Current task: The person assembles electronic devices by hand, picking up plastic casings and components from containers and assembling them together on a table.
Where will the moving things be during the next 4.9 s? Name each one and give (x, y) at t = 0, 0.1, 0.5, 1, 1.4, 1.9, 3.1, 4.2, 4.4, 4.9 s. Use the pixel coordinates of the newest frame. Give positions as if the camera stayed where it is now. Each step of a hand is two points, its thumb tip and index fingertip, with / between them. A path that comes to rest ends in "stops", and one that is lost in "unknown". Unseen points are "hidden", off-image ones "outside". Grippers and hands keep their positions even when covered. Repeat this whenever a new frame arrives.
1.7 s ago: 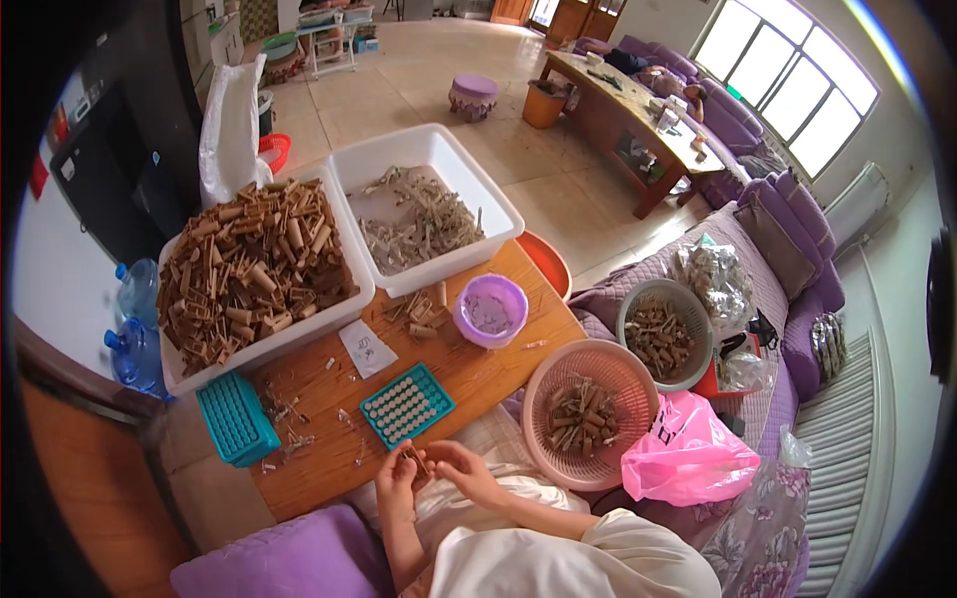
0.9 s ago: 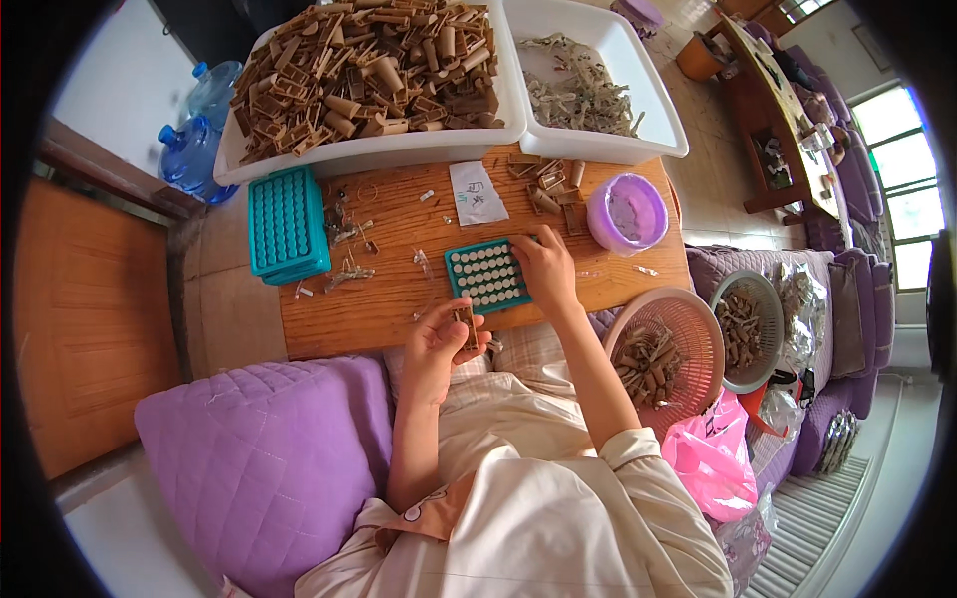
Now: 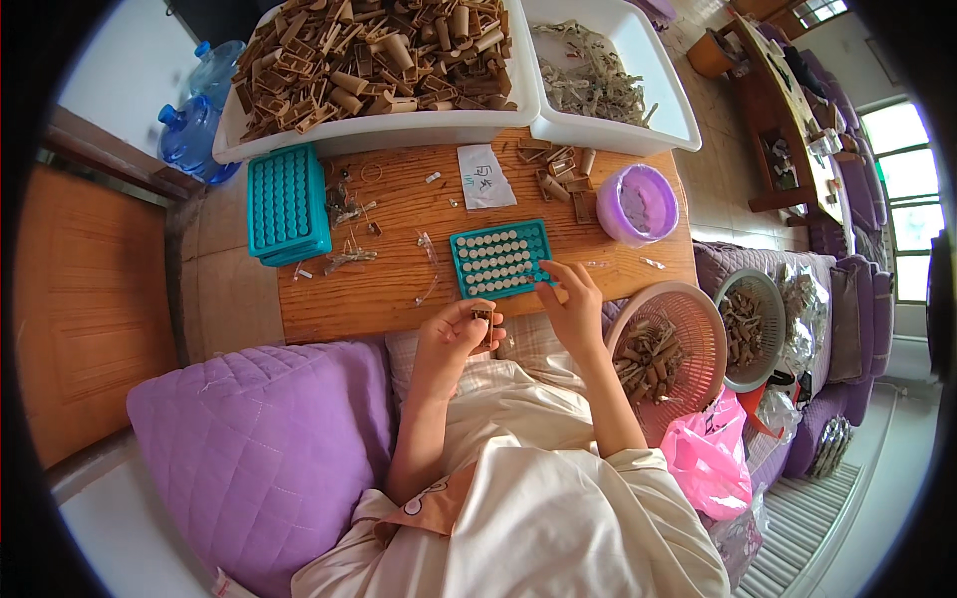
brown plastic casing half: (481, 324) (481, 324) (489, 323) (485, 325) (486, 323) (498, 324) (509, 336) (459, 306) (458, 308) (495, 229)
brown plastic casing cover: (585, 208) (585, 208) (585, 208) (585, 208) (585, 208) (585, 208) (575, 189) (475, 291) (473, 294) (579, 229)
left hand: (484, 320)/(489, 305) (485, 320)/(491, 304) (491, 322)/(495, 306) (487, 322)/(494, 313) (487, 322)/(496, 310) (502, 334)/(505, 311) (514, 339)/(522, 327) (458, 304)/(456, 281) (459, 303)/(455, 277) (480, 231)/(482, 198)
right hand: (542, 287)/(543, 269) (541, 283)/(542, 267) (536, 294)/(538, 286) (535, 297)/(535, 278) (539, 264)/(542, 261) (516, 325)/(517, 316) (571, 213)/(574, 203) (482, 312)/(484, 288) (488, 310)/(494, 291) (581, 257)/(587, 239)

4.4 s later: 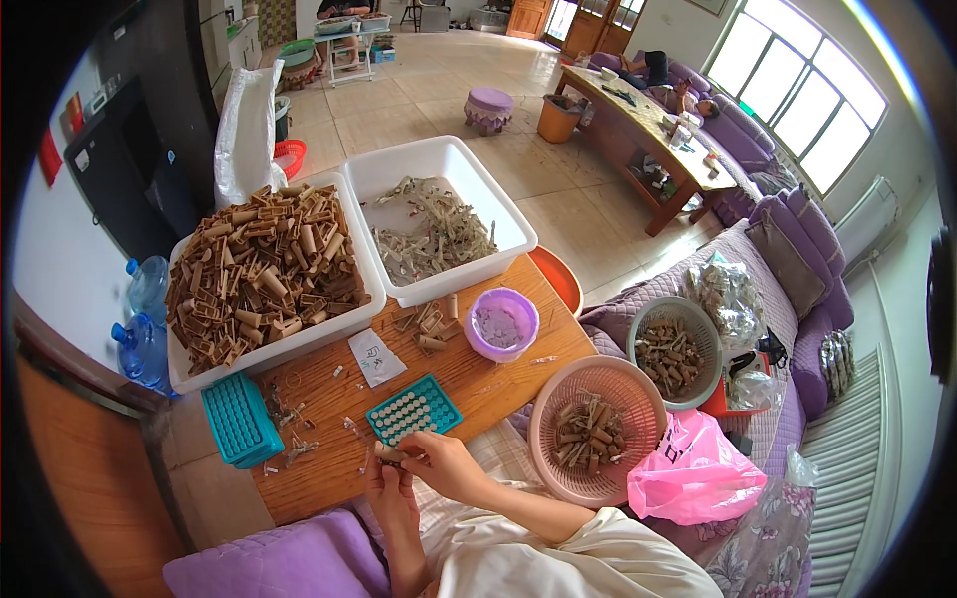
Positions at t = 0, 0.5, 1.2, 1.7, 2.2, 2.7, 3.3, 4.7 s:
brown plastic casing half: (390, 466) (378, 406) (384, 410) (386, 414) (385, 420) (395, 426) (399, 427) (403, 417)
brown plastic casing cover: (389, 454) (434, 382) (391, 413) (387, 416) (381, 418) (388, 427) (394, 430) (396, 417)
left hand: (389, 463)/(380, 444) (368, 412)/(362, 386) (388, 418)/(374, 390) (399, 425)/(380, 392) (401, 429)/(380, 396) (407, 434)/(401, 408) (372, 436)/(404, 411) (413, 425)/(400, 404)
right hand: (408, 461)/(406, 446) (450, 400)/(449, 384) (419, 418)/(420, 403) (415, 424)/(416, 412) (412, 426)/(411, 414) (413, 438)/(413, 421) (407, 447)/(420, 431) (501, 321)/(500, 314)

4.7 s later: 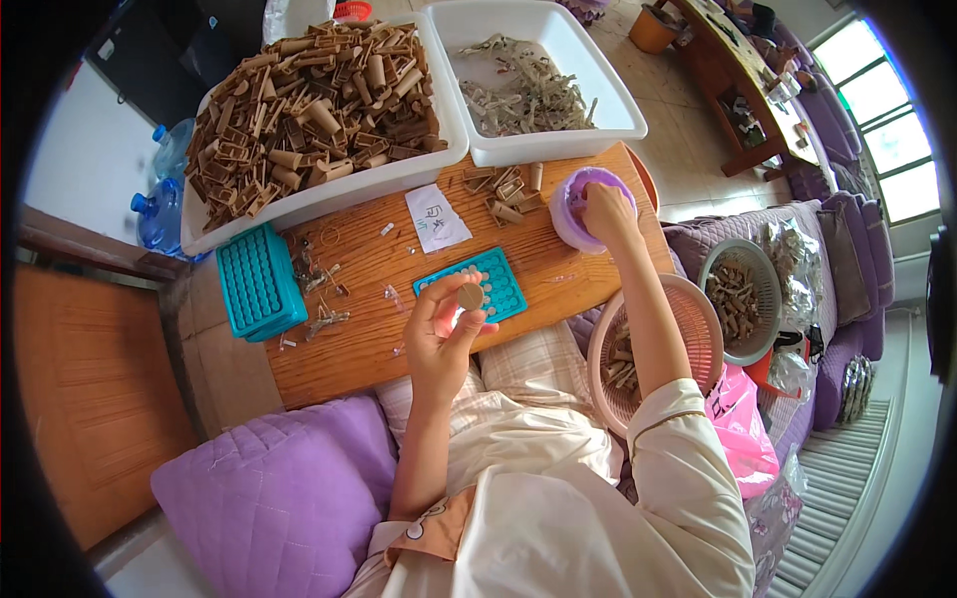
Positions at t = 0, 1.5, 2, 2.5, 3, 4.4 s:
brown plastic casing half: (470, 298) (448, 304) (452, 318) (455, 323) (464, 328) (494, 315)
brown plastic casing cover: (474, 298) (452, 304) (457, 318) (460, 324) (469, 329) (499, 317)
left hand: (482, 310)/(468, 280) (415, 300)/(451, 281) (409, 310)/(454, 287) (429, 313)/(465, 292) (447, 310)/(475, 300) (509, 351)/(485, 343)
right hand: (587, 208)/(585, 201) (503, 265)/(500, 240) (486, 293)/(471, 284) (479, 307)/(479, 294) (486, 310)/(490, 300) (515, 301)/(480, 302)

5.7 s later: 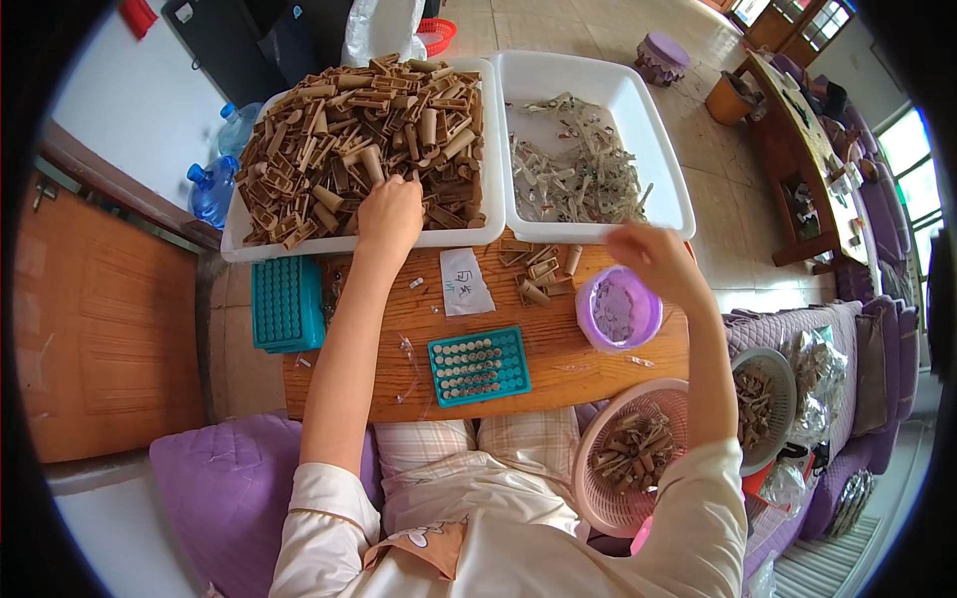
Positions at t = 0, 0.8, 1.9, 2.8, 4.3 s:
brown plastic casing half: hidden (406, 187) (444, 374) (413, 394) (422, 394)
small LED wire module: hidden (634, 124) (511, 362) (474, 403) (419, 392)
left hand: (415, 206)/(411, 196) (424, 183)/(413, 185) (485, 377)/(484, 329) (395, 400)/(408, 361) (396, 394)/(407, 356)
right hand: (620, 254)/(610, 238) (637, 130)/(618, 114) (542, 362)/(533, 339) (484, 408)/(486, 400) (466, 408)/(453, 368)

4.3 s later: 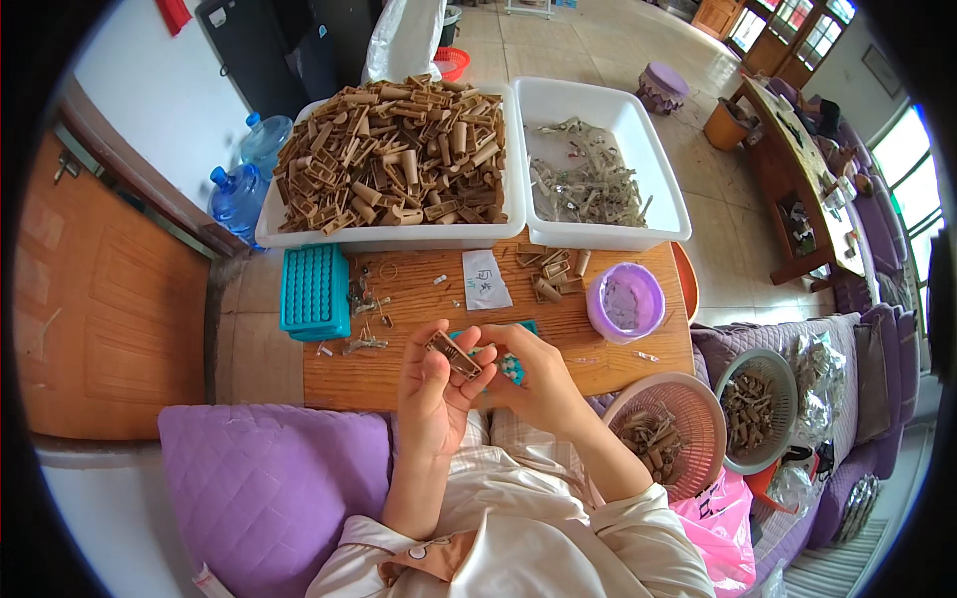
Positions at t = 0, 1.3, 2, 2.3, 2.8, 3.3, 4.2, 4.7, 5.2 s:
brown plastic casing half: (455, 354) (440, 358) (448, 368) (453, 371) (460, 371) (451, 371) (477, 381) (483, 383) (488, 385)
small LED wire module: (452, 353) (438, 355) (445, 360) (452, 364) (460, 367) (450, 365) (470, 375) (483, 381) (489, 383)
left hand: (432, 351)/(441, 321) (435, 355)/(436, 332) (447, 363)/(453, 346) (453, 365)/(461, 353) (461, 373)/(466, 353) (453, 369)/(463, 357) (480, 386)/(487, 366) (486, 390)/(491, 365) (492, 395)/(500, 369)
right hand: (492, 375)/(483, 332) (526, 338)/(524, 322) (458, 364)/(456, 354) (521, 347)/(522, 326) (490, 368)/(492, 349) (516, 328)/(513, 315) (486, 388)/(483, 380) (492, 393)/(492, 385) (500, 389)/(501, 385)

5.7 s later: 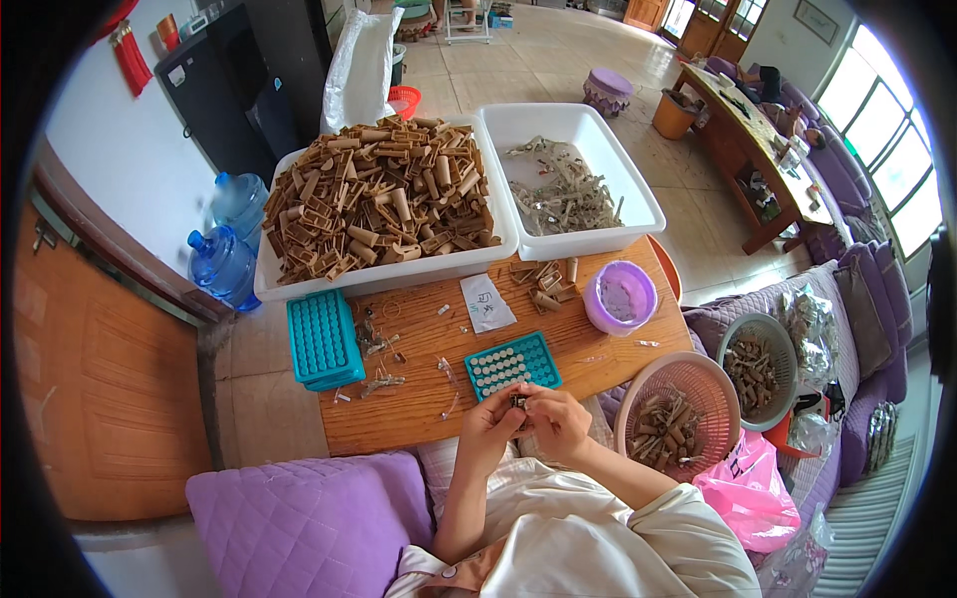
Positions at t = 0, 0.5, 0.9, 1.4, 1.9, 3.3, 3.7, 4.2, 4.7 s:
brown plastic casing half: (519, 404) (514, 401) (521, 404) (525, 408) (529, 410) (478, 389) (464, 387) (484, 385) (480, 401)
small LED wire module: (519, 401) (514, 399) (521, 404) (525, 407) (529, 410) (475, 386) (461, 387) hidden hidden
brown plastic casing cover: (546, 300) (546, 300) (546, 300) (546, 300) (546, 300) (543, 292) (480, 391) (494, 385) (480, 394)
left hand: (520, 407)/(522, 385) (516, 408)/(519, 381) (523, 408)/(525, 385) (525, 414)/(528, 385) (537, 420)/(534, 388) (463, 389)/(466, 365) (460, 397)/(454, 369) (489, 397)/(478, 371) (489, 407)/(481, 373)
right hand: (533, 405)/(536, 403) (528, 401)/(536, 396) (534, 407)/(534, 401) (542, 410)/(550, 402) (545, 407)/(552, 406) (549, 307)/(551, 292) (496, 402)/(495, 381) (502, 400)/(506, 381) (493, 411)/(501, 392)

